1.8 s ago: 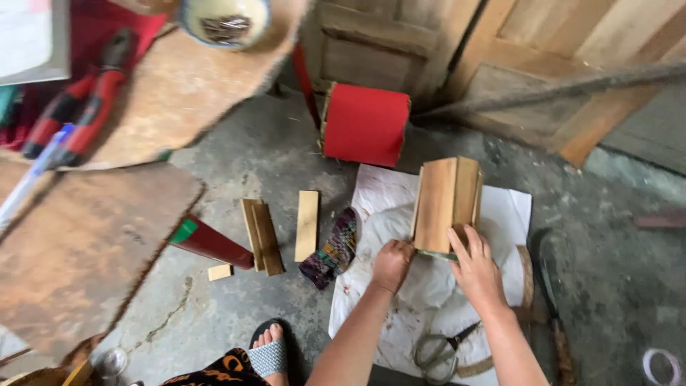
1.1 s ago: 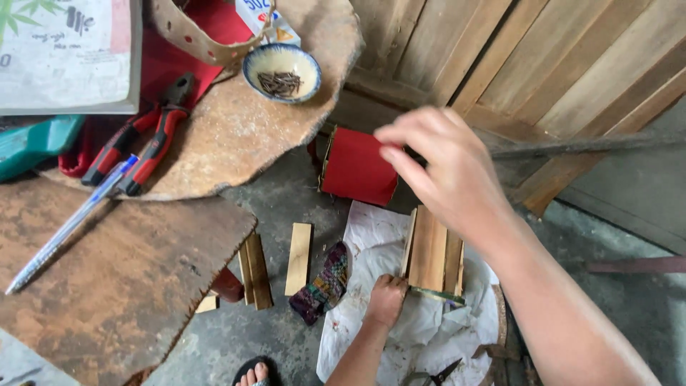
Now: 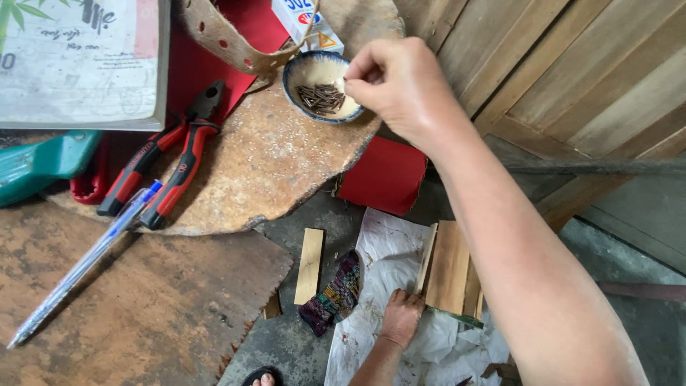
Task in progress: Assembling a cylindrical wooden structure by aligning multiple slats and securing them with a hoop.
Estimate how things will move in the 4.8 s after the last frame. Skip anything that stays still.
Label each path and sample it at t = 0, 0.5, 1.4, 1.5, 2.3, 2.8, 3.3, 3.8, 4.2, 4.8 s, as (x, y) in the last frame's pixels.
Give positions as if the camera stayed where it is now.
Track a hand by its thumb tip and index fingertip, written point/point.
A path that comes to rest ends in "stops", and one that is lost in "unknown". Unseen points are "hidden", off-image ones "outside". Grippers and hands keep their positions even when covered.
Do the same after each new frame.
wooden slat cylinder: (450, 269) (452, 266) (447, 268) (449, 268) (444, 267) (441, 267) (440, 265) (435, 264) stops
green bamboo hoop: (457, 316) (446, 315) (441, 317) (441, 318) (441, 319) (439, 321) (438, 320) (434, 320) (433, 321) (429, 322)
left hand: (418, 306)/(420, 304) (409, 302)/(411, 304) (412, 308)/(409, 308) (409, 309)/(408, 308) (411, 316)/(411, 310) (415, 319)/(413, 311) (413, 324)/(409, 306) (415, 325)/(412, 319) (416, 325)/(411, 311) (417, 319)/(408, 324)
right hand: (344, 88)/(346, 87) (499, 290)/(495, 281) (431, 308)/(432, 319) (435, 314)/(434, 316) (427, 310)/(428, 312) (417, 307)/(423, 313) (420, 306)/(425, 312) (416, 305)/(424, 312) (417, 307)/(425, 311) (419, 310)/(423, 311)

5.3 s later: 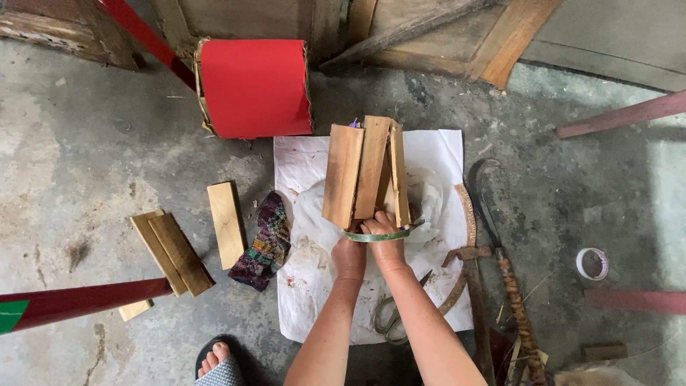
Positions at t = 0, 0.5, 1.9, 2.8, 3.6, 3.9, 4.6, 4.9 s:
claw hammer: (476, 293) (476, 293) (476, 293) (484, 290) (399, 277) (393, 273) stops
left hand: (362, 235)/(357, 242) (359, 236)/(358, 232) (363, 228)/(359, 228) (367, 227)/(364, 231) (363, 228)/(359, 238) (363, 229)/(359, 237) (365, 228)/(361, 232) (366, 230)/(362, 230)
right hand: (361, 224)/(367, 226) (360, 227)/(366, 228) (374, 263)/(373, 247) (475, 298)/(487, 289) (390, 276)/(395, 258) (384, 269)/(390, 253) stops

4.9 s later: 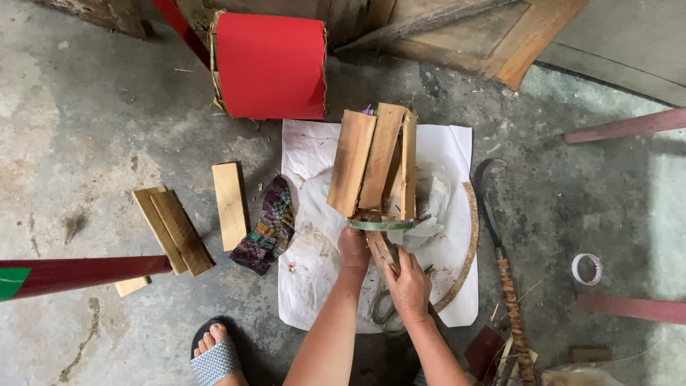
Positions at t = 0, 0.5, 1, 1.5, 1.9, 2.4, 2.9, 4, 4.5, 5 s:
wooden slat cylinder: (373, 164) (372, 164) (371, 165) (372, 164) (371, 159) (371, 160) (370, 154) stops
green bamboo hoop: (382, 225) (380, 226) (378, 227) (377, 224) (372, 217) (371, 219) (374, 207) (384, 190) stops
claw hammer: (397, 267) (397, 268) (404, 276) (405, 279) (457, 278) (459, 287) (458, 279) stops
left hand: (370, 223)/(365, 224) (371, 223)/(367, 220) (371, 220)/(367, 215) (365, 224)/(361, 218) (363, 225)/(361, 219) (363, 227)/(361, 222) (363, 228)/(365, 215) (352, 185)/(359, 188) (341, 172)/(330, 162) (348, 172)/(330, 162)
right hand: (389, 263)/(397, 247) (388, 260)/(397, 245) (402, 277)/(408, 264) (398, 285)/(410, 273) (447, 280)/(458, 277) (452, 288)/(467, 280) (386, 210)/(424, 191) (409, 185)/(410, 168) (408, 181)/(408, 166) (405, 177)/(405, 163)

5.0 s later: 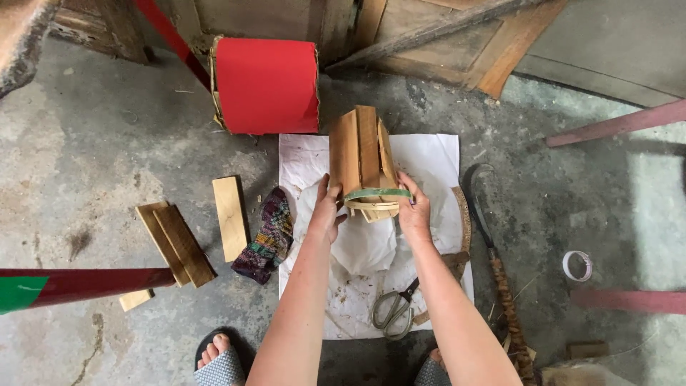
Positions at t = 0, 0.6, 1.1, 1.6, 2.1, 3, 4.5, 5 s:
wooden slat cylinder: (363, 162) (364, 160) (365, 160) (374, 156) (319, 255) (326, 318) (328, 312) (322, 307)
green bamboo hoop: (377, 196) (382, 193) (382, 196) (389, 200) (303, 308) (315, 324) (319, 304) (314, 307)
left hand: (344, 182)/(326, 174) (346, 186)/(333, 170) (351, 190)/(336, 171) (353, 195)/(343, 177) (297, 291)/(311, 293) (316, 346)/(326, 333) (329, 297)/(321, 258) (316, 288)/(305, 255)
right hand: (398, 185)/(398, 172) (386, 199)/(397, 178) (388, 192)/(398, 174) (400, 188)/(405, 171) (336, 298)/(331, 263) (337, 301)/(332, 308) (333, 293)/(338, 271) (350, 292)/(347, 271)

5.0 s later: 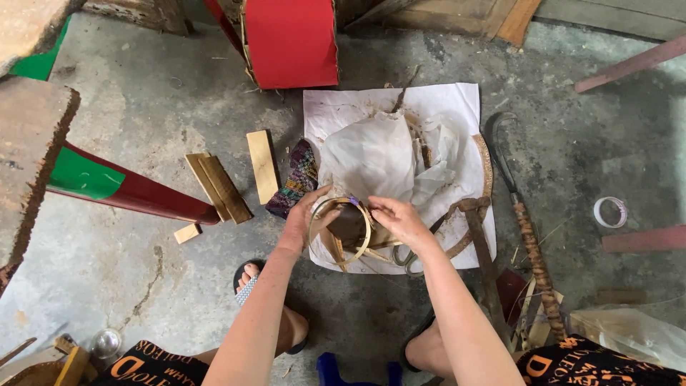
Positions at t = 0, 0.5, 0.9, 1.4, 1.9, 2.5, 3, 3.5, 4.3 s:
left hand: (342, 212)/(331, 184) (337, 208)/(328, 184) (339, 209)/(335, 187) (336, 208)/(329, 187) (295, 235)/(290, 229) (354, 268)/(326, 234) (349, 259)/(340, 228) (340, 237)/(344, 223) (315, 229)/(324, 216)
right hand: (372, 215)/(370, 199) (378, 220)/(367, 202) (375, 225)/(362, 208) (363, 224)/(361, 207) (361, 223)/(369, 194) (362, 213)/(354, 191) (366, 212)/(360, 196) (369, 215)/(365, 199) (372, 209)/(362, 194)

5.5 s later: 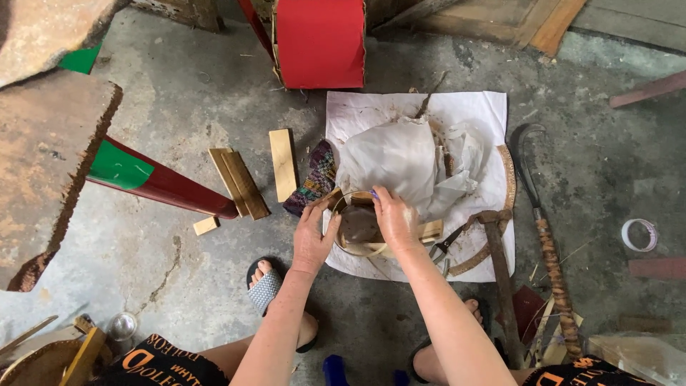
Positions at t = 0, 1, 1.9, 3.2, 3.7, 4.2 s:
left hand: (339, 216)/(331, 202) (328, 212)/(325, 209) (327, 210)/(325, 190) (323, 213)/(326, 186) (327, 216)/(328, 183) (331, 214)/(330, 181)
right hand: (375, 200)/(376, 191) (370, 204)/(368, 193) (371, 202)/(374, 182) (383, 200)/(373, 187) (378, 198)/(374, 192) (357, 193)/(362, 188)

